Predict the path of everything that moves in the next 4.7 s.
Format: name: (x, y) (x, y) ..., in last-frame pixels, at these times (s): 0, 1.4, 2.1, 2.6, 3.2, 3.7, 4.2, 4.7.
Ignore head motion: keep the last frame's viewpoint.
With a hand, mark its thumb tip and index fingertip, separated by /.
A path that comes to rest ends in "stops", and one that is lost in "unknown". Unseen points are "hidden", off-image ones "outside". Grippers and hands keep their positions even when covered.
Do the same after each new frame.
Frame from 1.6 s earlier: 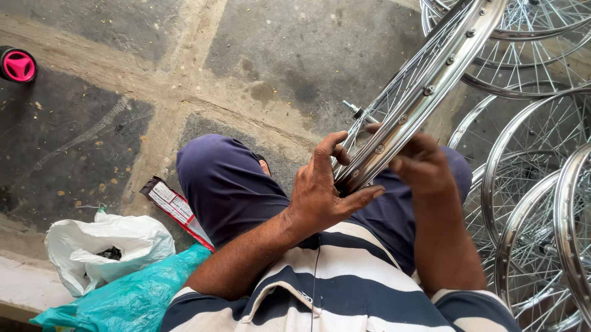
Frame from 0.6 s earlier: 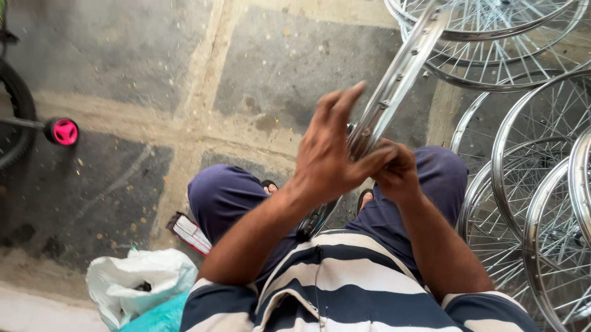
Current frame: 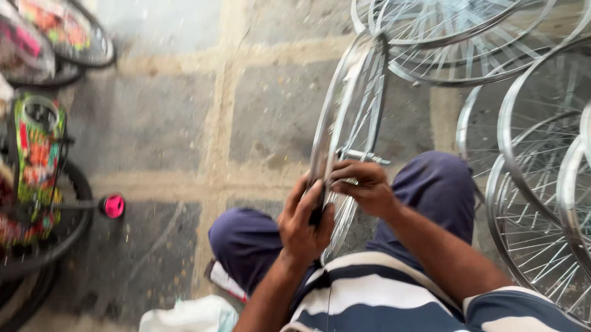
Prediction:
chrome spoked bicycle wheel: (351, 148) (343, 145) (346, 141) (347, 145) (343, 143) (335, 139) (328, 145) (331, 144)
left hand: (330, 203)/(317, 181) (330, 213)/(311, 190) (323, 213)/(308, 192) (323, 213)/(308, 194) (324, 212)/(310, 192) (329, 210)/(304, 185) (337, 215)/(301, 185) (338, 221)/(301, 189)
right hand: (334, 186)/(331, 177) (337, 185)/(330, 181) (321, 204)/(318, 190) (320, 199)/(314, 181) (325, 200)/(324, 190) (330, 202)/(323, 180) (345, 191)/(342, 176) (346, 188)/(341, 175)

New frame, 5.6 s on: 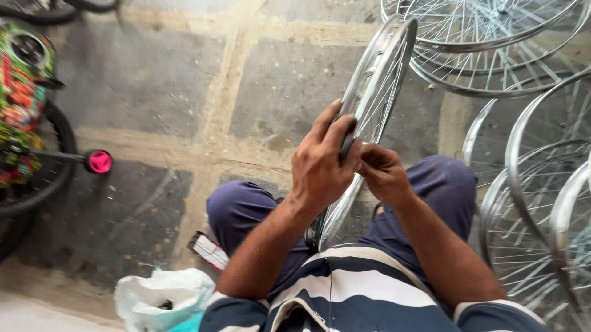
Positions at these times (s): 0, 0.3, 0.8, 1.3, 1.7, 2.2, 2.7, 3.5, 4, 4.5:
chrome spoked bicycle wheel: (371, 124) (375, 123) (361, 127) (361, 133) (359, 131) (358, 134) (356, 133) (354, 136) (367, 122) (366, 125)
small round metal spoke wrench: hidden (336, 143) (317, 153) (316, 160) (315, 159) (310, 165) (313, 161) (316, 153) (318, 149) (315, 154)
left hand: (358, 143)/(348, 115) (334, 161)/(323, 143) (315, 167)/(305, 150) (313, 181)/(298, 165) (311, 179)/(298, 165) (312, 180)/(299, 165) (310, 178)/(299, 164) (308, 135)/(294, 114) (321, 166)/(306, 147) (321, 169)/(302, 148)
right hand: (362, 159)/(357, 151) (336, 150)/(339, 141) (311, 163)/(311, 146) (317, 172)/(318, 160) (308, 175)/(311, 160) (311, 174)/(310, 157) (308, 172)/(304, 159) (309, 169)/(308, 162) (324, 147)/(318, 144) (316, 161)/(315, 150)

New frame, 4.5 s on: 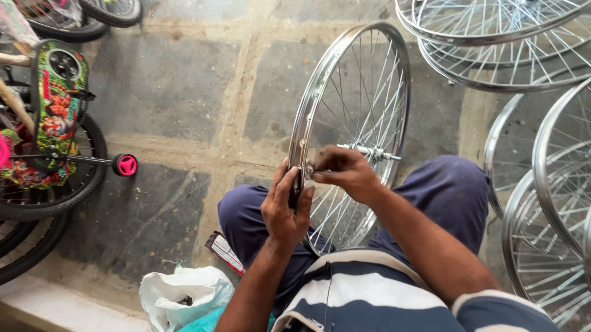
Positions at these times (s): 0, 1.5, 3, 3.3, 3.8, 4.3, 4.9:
chrome spoked bicycle wheel: (356, 143) (346, 136) (363, 146) (364, 140) (362, 144) (366, 142) (368, 130)
small round metal spoke wrench: (310, 171) (335, 176) (329, 176) (335, 180) (360, 175) (387, 170) hidden
left hand: (312, 187)/(294, 168) (326, 197)/(293, 170) (326, 196)/(289, 170) (330, 197)/(294, 171) (336, 192)/(302, 162) (356, 184)/(341, 154) (363, 214)/(313, 163)
right hand: (311, 178)/(311, 167) (326, 185)/(323, 167) (325, 172)/(329, 158) (329, 185)/(329, 173) (341, 177)/(340, 160) (364, 175)/(366, 161) (365, 169)/(369, 147)

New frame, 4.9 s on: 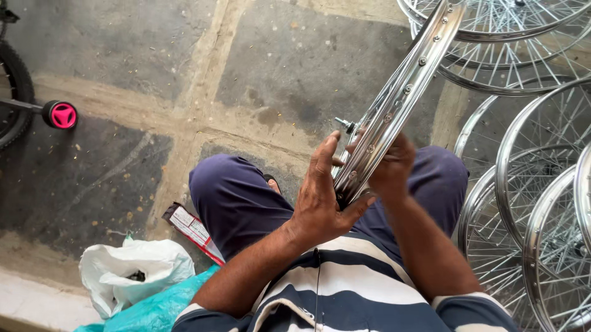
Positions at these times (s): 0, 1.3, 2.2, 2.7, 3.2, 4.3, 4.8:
chrome spoked bicycle wheel: (388, 111) (390, 108) (395, 118) (406, 121) (390, 119) stops
left hand: (371, 198)/(329, 140) (369, 203)/(331, 140) (401, 170)/(378, 78) (360, 202)/(351, 140) (359, 200)/(342, 134) (354, 205)/(330, 141) (356, 203)/(333, 140)
right hand: (371, 152)/(380, 129) (374, 163)/(371, 133) (391, 146)/(392, 129) (399, 156)/(396, 142) (389, 153)/(385, 142) (361, 163)/(357, 145) (383, 169)/(376, 142)

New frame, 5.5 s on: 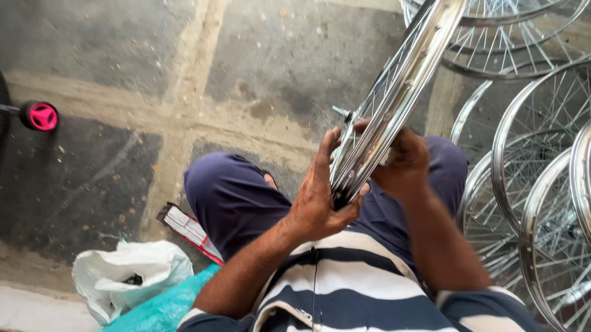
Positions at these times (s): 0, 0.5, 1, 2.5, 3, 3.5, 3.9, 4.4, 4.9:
chrome spoked bicycle wheel: (390, 101) (385, 104) (393, 105) (395, 101) (376, 100) (378, 106) (379, 106) (379, 108) (373, 109)
left hand: (359, 194)/(326, 130) (360, 193)/(328, 132) (360, 195)/(334, 134) (360, 183)/(354, 117) (372, 189)/(328, 110) (374, 198)/(330, 114) (373, 197)/(330, 115) (375, 199)/(331, 117) (389, 170)/(360, 77)
right hand: (364, 150)/(377, 131) (367, 160)/(357, 143) (377, 162)/(372, 129) (385, 137)/(389, 124) (363, 152)/(370, 126) (366, 157)/(365, 135) (359, 158)/(350, 137) (365, 150)/(368, 124) (367, 159)/(360, 127)

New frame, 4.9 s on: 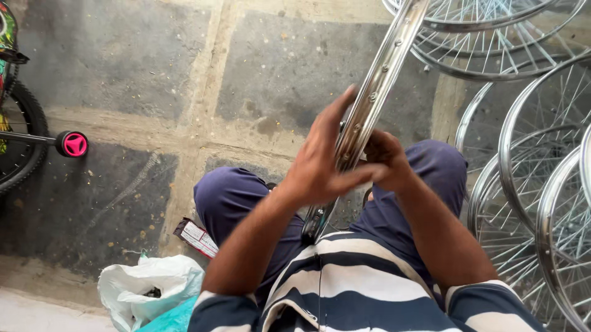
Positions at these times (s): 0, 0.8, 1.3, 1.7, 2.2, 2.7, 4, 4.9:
chrome spoked bicycle wheel: (365, 120) (379, 118) (370, 115) (376, 121) (373, 111) stops
left hand: (380, 175)/(347, 91) (373, 178)/(358, 133) (375, 186)/(326, 117) (379, 193)/(331, 121) (370, 193)/(326, 119) (372, 198)/(327, 123) (367, 197)/(325, 125) (351, 176)/(349, 132)
right hand: (365, 167)/(357, 137) (379, 138)/(375, 129) (364, 151)/(364, 132) (364, 146)/(364, 123) (363, 156)/(372, 135) (356, 163)/(349, 143) (364, 167)/(361, 141) (370, 143)/(368, 130)

